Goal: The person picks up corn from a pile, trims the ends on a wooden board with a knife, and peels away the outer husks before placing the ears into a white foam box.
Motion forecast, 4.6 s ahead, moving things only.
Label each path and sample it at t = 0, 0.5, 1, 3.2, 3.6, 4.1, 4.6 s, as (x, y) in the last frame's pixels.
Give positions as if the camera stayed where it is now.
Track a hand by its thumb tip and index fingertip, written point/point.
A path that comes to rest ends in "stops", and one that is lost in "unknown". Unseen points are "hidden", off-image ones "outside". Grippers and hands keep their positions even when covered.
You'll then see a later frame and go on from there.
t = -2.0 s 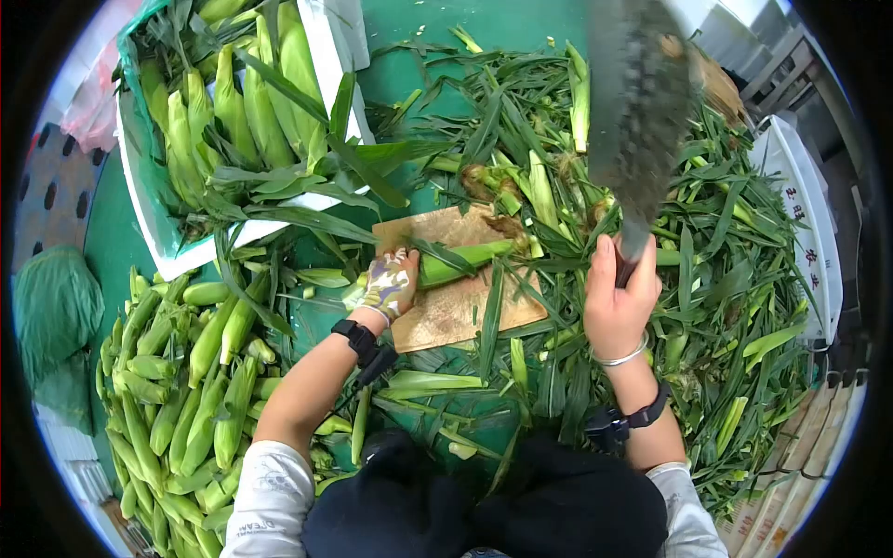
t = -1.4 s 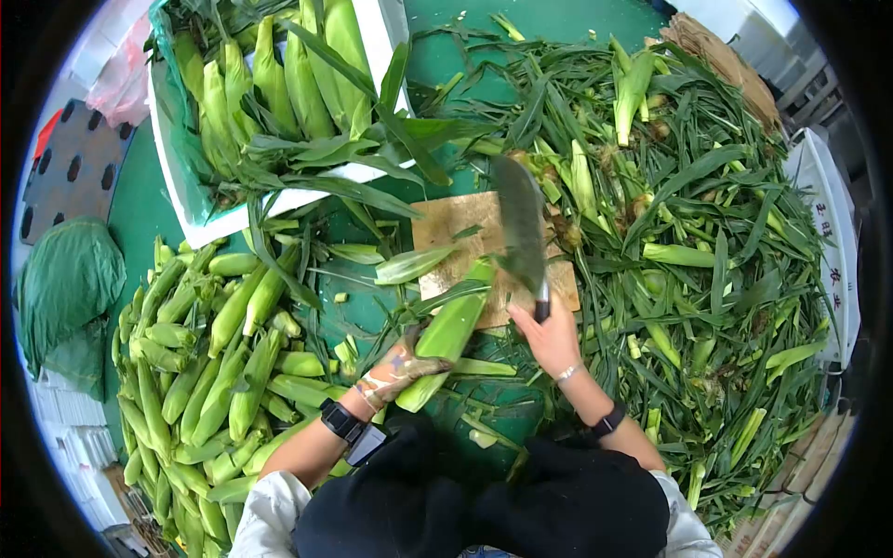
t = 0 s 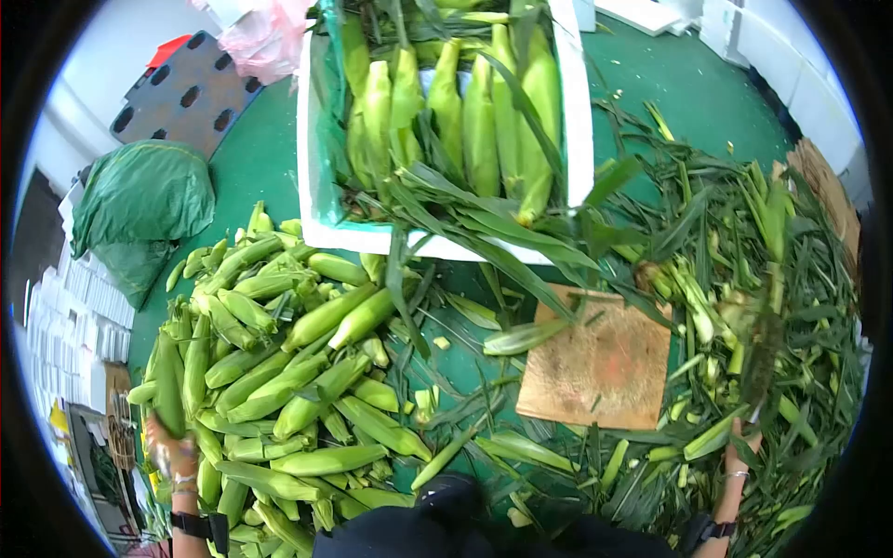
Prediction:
cleaver with dark handle: (763, 349) (736, 377) (645, 423) (645, 420) (696, 429) (644, 410) (687, 369)
green ear of corn: (377, 120) (380, 111) (639, 377) hidden hidden hidden hidden
green ear of corn: (406, 109) (406, 109) (406, 109) (402, 119) (655, 395) (602, 413) (651, 390)
left hand: (188, 431)/(153, 404) (374, 167)/(380, 150) (586, 392)/(602, 350) (415, 188)/(418, 179) (565, 373)/(578, 343) (530, 407)/(536, 390) (566, 421)/(552, 394)
right hand: (738, 420)/(745, 415) (709, 439)/(713, 442) (626, 473)/(630, 476) (647, 481)/(649, 496) (679, 481)/(669, 496) (641, 463)/(646, 469) (669, 432)/(676, 438)

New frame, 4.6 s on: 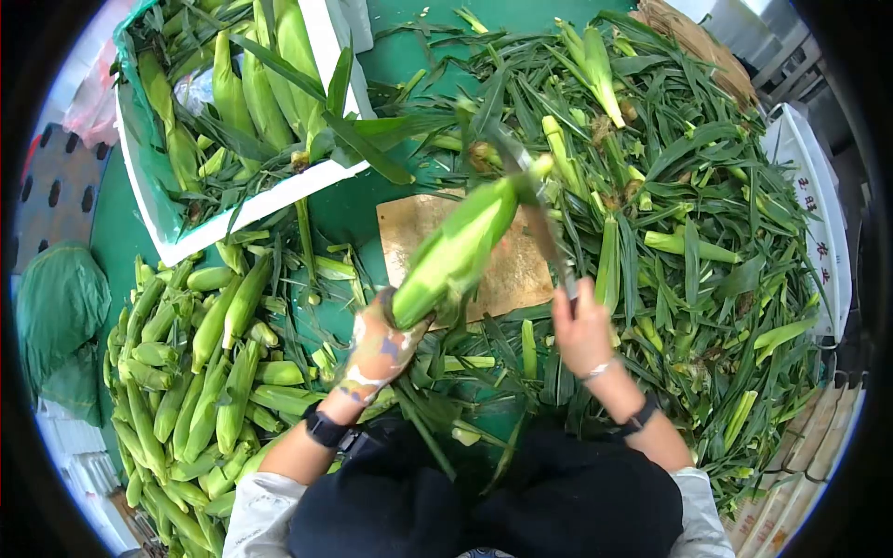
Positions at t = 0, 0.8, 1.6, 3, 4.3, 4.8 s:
cleaver with dark handle: (540, 223) (587, 150) (458, 298) (594, 171) (587, 281) (595, 262)
green ear of corn: (455, 248) (381, 331) (420, 302) (111, 440) hidden hidden
green ear of corn: (229, 95) (229, 95) (229, 95) (229, 95) (462, 278) (516, 332)
left hand: (426, 320)/(402, 299) (407, 335)/(413, 333) (431, 338)/(401, 306) (132, 469)/(114, 465) (434, 272)/(447, 245) (483, 353)/(483, 314)
right hand: (551, 294)/(565, 298) (587, 206)/(597, 223) (519, 359)/(536, 357) (598, 233)/(608, 241) (589, 343)/(597, 354) (601, 327)/(613, 338)

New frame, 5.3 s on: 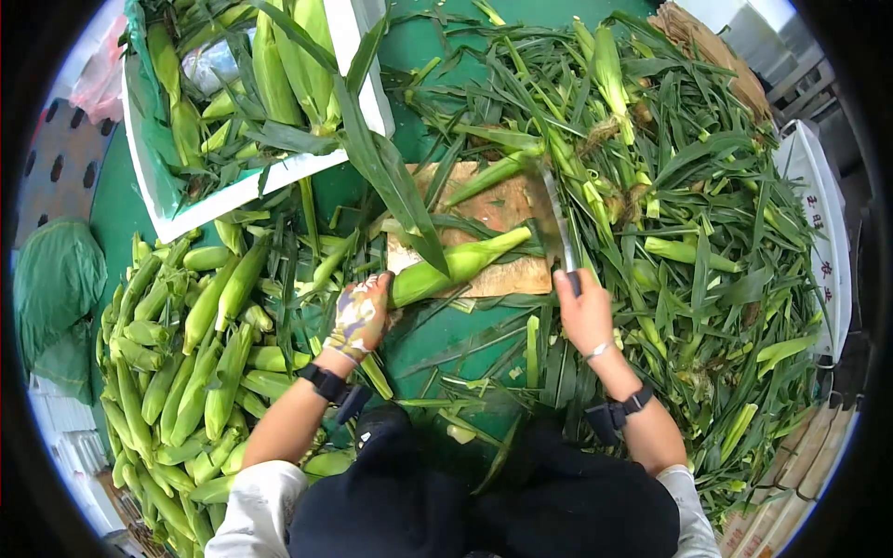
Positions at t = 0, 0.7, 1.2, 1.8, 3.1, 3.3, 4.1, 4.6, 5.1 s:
cleaver with dark handle: (555, 223) (507, 264) (583, 190) (495, 229) (605, 189) (606, 212) (639, 162) (520, 251) (592, 224)
green ear of corn: (449, 268) (436, 292) (399, 255) (417, 259) hidden hidden hidden hidden hidden
green ear of corn: (274, 77) (274, 77) (274, 77) (274, 77) (274, 77) (269, 66) (473, 246) (458, 259) (391, 271)
left hand: (392, 307)/(386, 283) (412, 324)/(411, 335) (458, 321)/(454, 283) (392, 285)/(385, 259) (255, 117)/(237, 107) (290, 113)/(287, 105) (408, 283)/(397, 254) (406, 302)/(401, 296) (365, 331)/(381, 330)
right hand: (562, 277)/(574, 288) (532, 310)/(550, 312) (589, 234)/(604, 248) (509, 303)/(523, 303) (614, 248)/(625, 252) (611, 273)/(623, 284) (614, 273)/(616, 287) (546, 304)/(564, 311) (601, 270)/(616, 281)

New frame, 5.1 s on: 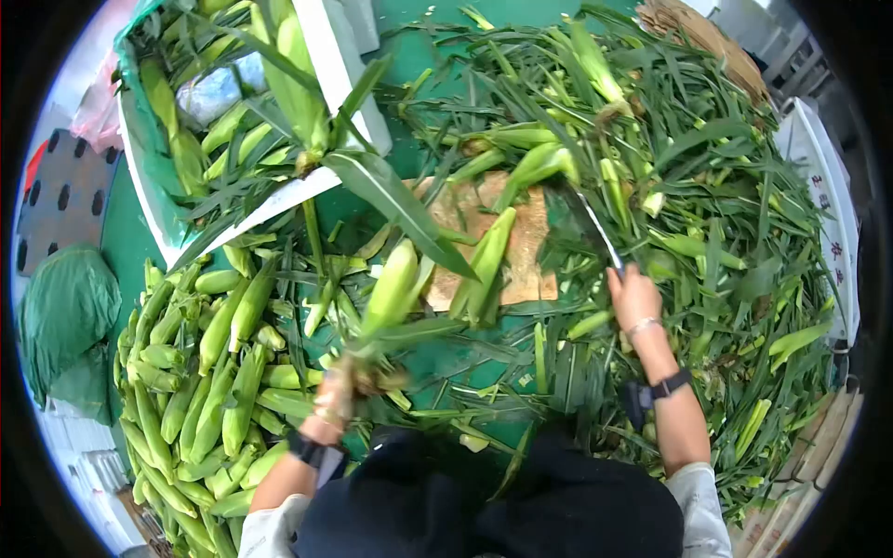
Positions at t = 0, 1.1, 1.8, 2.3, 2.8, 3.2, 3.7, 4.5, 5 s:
cleaver with dark handle: (593, 226) (599, 246) (578, 281) (616, 196) (566, 246) (672, 109) (533, 238) (573, 242) (575, 279)
green ear of corn: (392, 289) (221, 358) hidden hidden hidden hidden hidden hidden hidden
large green ear of corn: (300, 81) (300, 81) (261, 86) (483, 258) (417, 268) (449, 244) (393, 349) (114, 452) hidden
long green ear of corn: (276, 84) (276, 84) (276, 84) (276, 84) (276, 84) (276, 84) (276, 84) (276, 84) (245, 46)
left hand: (371, 348)/(387, 345) (225, 409)/(194, 382) (312, 172)/(296, 164) (421, 315)/(410, 304) (396, 333)/(389, 327) (419, 291)/(414, 259) (388, 343)/(397, 348) (132, 363)/(95, 345) (286, 105)/(273, 88)
right hand: (605, 273)/(621, 283) (614, 303)/(624, 310) (587, 344)/(594, 353) (622, 284)/(626, 296) (566, 302)/(580, 309) (615, 240)/(619, 251) (532, 305)/(545, 310) (583, 295)/(596, 305) (577, 340)/(586, 352)

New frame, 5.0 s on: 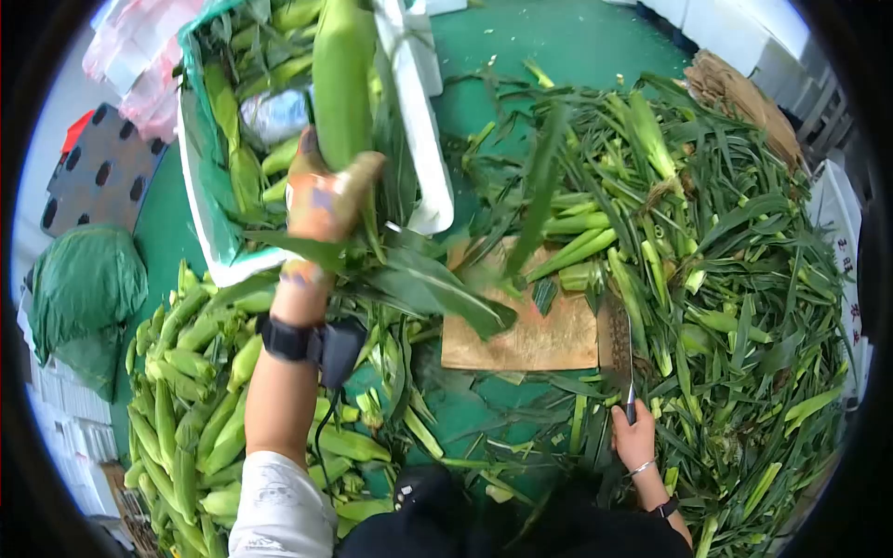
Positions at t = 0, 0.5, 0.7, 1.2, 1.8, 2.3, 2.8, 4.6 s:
cleaver with dark handle: (618, 349) (646, 308) (772, 246) (567, 316) (637, 315) (678, 229) (611, 289) (659, 385)
long green ear of corn: (343, 84) (524, 337) (508, 338) (503, 349) (483, 331) (500, 268) (502, 311) hidden
left hand: (382, 157)/(365, 134) (466, 366)/(467, 328) (439, 375)/(439, 341) (469, 400)/(462, 396) (475, 381)/(457, 374) (471, 296)/(484, 266) (518, 409)/(524, 386) (150, 339)/(134, 317)
right hand: (613, 406)/(620, 417) (642, 390)/(652, 400) (663, 367)/(660, 369) (594, 360)/(610, 362) (644, 357)/(656, 359) (670, 326)/(677, 340) (608, 361)/(617, 373) (659, 435)/(677, 430)

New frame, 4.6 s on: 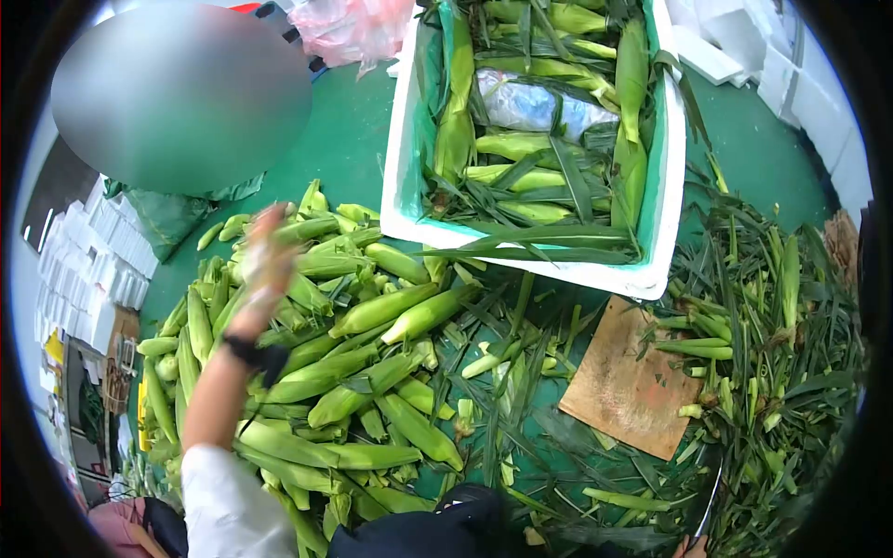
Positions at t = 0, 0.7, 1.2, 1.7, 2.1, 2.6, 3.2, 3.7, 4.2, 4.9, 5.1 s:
cleaver with dark handle: (709, 495) (692, 501) (687, 503) (667, 499) (677, 422) (678, 421) (679, 417) (733, 407) (682, 459) (674, 465) (673, 463)
green ear of corn: (632, 67) (649, 66) (631, 90) (660, 409) (635, 434) (613, 416) (644, 392) (629, 391) (238, 304) hidden hidden
left hand: (276, 247)/(268, 214) (663, 115)/(645, 118) (636, 130)/(629, 128) (597, 448)/(606, 425) (573, 459)/(577, 453) (547, 432)/(558, 404) (617, 404)/(624, 375) (594, 376)/(598, 362) (275, 336)/(262, 291) (466, 175)/(445, 182) (459, 193)/(453, 185)
right hand: (690, 536)/(700, 538) (669, 549)/(682, 544) (665, 548)/(676, 543) (639, 548)/(651, 548) (663, 473)/(673, 473) (676, 467)/(682, 471) (663, 465)/(660, 479) (688, 462)/(683, 471) (668, 507)/(676, 514) (652, 515)/(657, 520) (650, 517)/(654, 522)

